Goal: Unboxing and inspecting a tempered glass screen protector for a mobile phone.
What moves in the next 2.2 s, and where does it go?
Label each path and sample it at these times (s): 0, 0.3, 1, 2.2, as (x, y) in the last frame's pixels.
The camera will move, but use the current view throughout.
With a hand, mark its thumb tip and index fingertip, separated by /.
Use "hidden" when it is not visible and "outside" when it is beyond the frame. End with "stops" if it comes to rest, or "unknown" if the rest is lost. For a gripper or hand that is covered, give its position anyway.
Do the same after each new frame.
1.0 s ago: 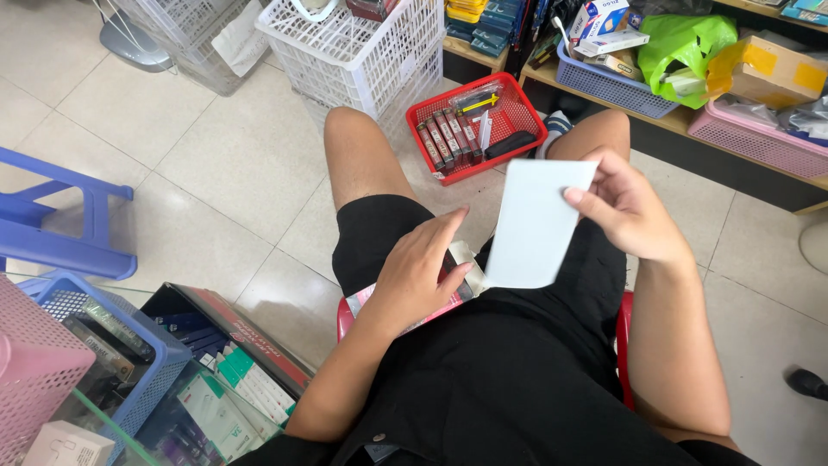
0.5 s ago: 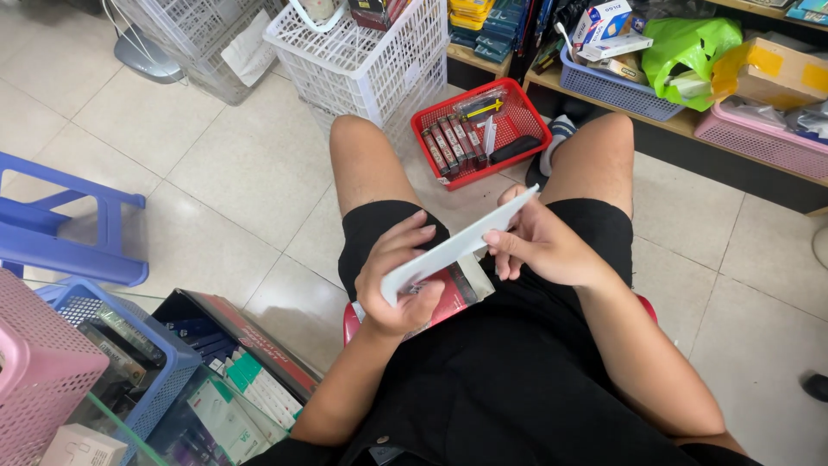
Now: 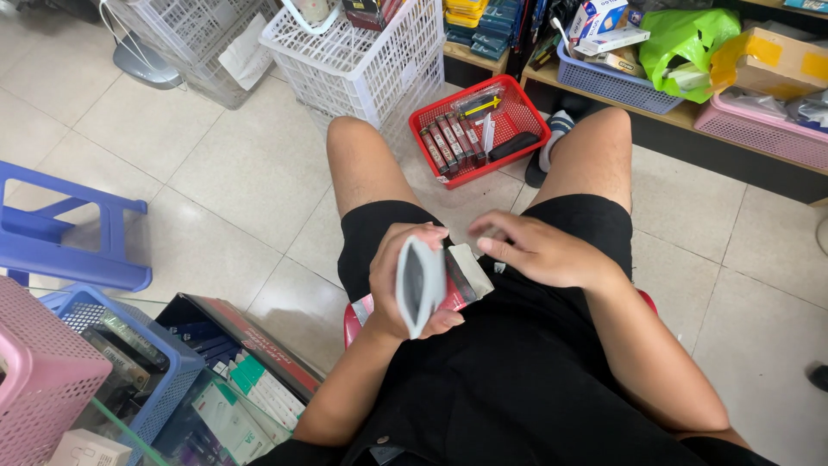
white protective sleeve: (419, 283) (474, 283) (473, 274) (395, 278)
black tempered glass screen protector: hidden (489, 275) (679, 252) (409, 239)
left hand: (468, 318)/(424, 229) (494, 330)/(491, 243) (478, 312)/(499, 268) (368, 235)/(434, 209)
right hand: (479, 253)/(466, 251) (502, 283)/(506, 266) outside/(806, 220) (415, 367)/(382, 323)

